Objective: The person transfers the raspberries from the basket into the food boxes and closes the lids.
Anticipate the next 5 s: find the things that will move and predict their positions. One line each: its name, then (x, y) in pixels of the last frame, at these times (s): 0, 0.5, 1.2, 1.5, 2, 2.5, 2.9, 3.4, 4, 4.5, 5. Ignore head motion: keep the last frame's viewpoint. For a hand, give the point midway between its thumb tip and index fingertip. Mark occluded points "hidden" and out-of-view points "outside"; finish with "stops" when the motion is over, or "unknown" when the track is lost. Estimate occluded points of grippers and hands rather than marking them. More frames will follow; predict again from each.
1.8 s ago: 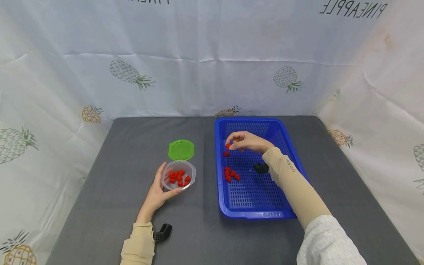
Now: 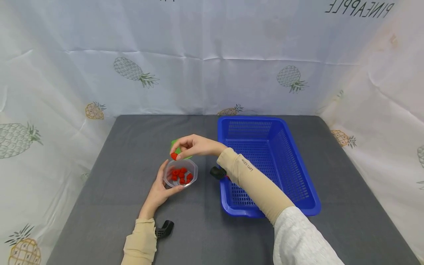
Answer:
red raspberry: (174, 156) (171, 157) (174, 164) (175, 165) (186, 171) stops
right hand: (173, 157) (171, 159) (172, 166) (173, 167) (178, 167) (175, 165) (176, 158) (193, 146) (218, 148) (228, 149) (232, 158)

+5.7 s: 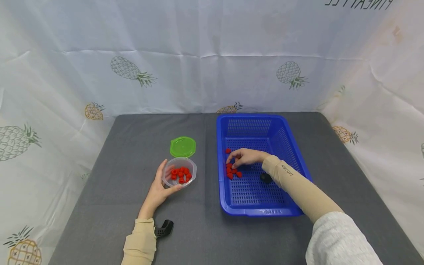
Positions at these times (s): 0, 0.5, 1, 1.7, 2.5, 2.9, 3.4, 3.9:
red raspberry: (229, 166) (229, 166) (230, 167) (231, 167) (232, 159) (230, 153) (224, 146) (216, 141)
right hand: (230, 167) (231, 167) (231, 169) (232, 169) (232, 161) (231, 154) (224, 146) (217, 142)

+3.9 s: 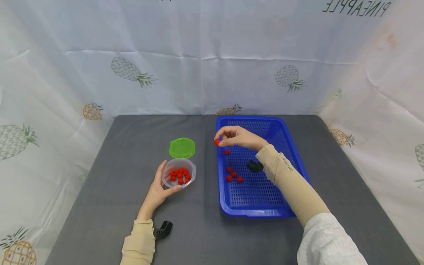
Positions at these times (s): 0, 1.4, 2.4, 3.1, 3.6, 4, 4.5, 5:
red raspberry: (217, 141) (178, 152) (174, 162) (176, 165) (176, 171) hidden hidden hidden
right hand: (218, 143) (178, 154) (172, 163) (175, 167) (175, 167) (174, 167) (172, 161) (175, 155)

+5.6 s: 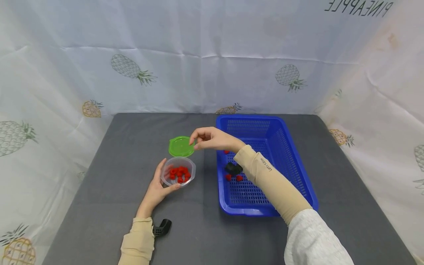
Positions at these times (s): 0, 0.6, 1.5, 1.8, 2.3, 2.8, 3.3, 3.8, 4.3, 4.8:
red raspberry: hidden (229, 168) (229, 168) (229, 168) (229, 168) (229, 168) (229, 168) (230, 164) (232, 156) (229, 149)
right hand: (191, 147) (208, 147) (227, 153) (228, 159) (228, 165) (228, 170) (229, 171) (231, 167) (231, 158) (229, 150)

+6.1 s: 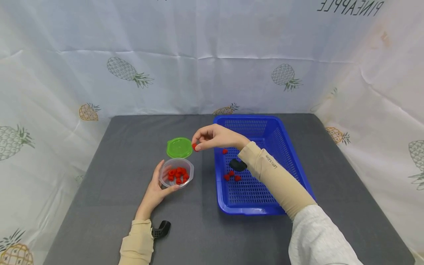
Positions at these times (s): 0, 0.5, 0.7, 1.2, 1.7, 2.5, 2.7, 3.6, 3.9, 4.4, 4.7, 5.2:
red raspberry: (195, 146) (178, 148) (175, 150) (170, 154) (167, 159) (171, 163) (171, 164) (175, 167) stops
right hand: (195, 148) (178, 150) (175, 151) (168, 157) (165, 163) (169, 166) (169, 166) (167, 165) (166, 164) (170, 157) (180, 144) (199, 136)

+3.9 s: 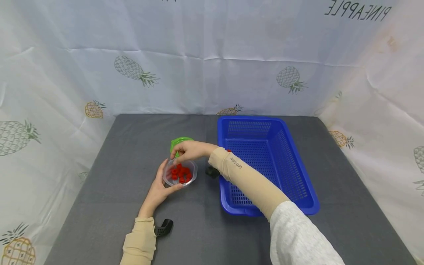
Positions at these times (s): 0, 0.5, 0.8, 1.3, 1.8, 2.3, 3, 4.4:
right hand: (171, 163) (175, 156) (185, 144) (205, 136) (222, 128) (229, 131) (229, 148) (229, 154)

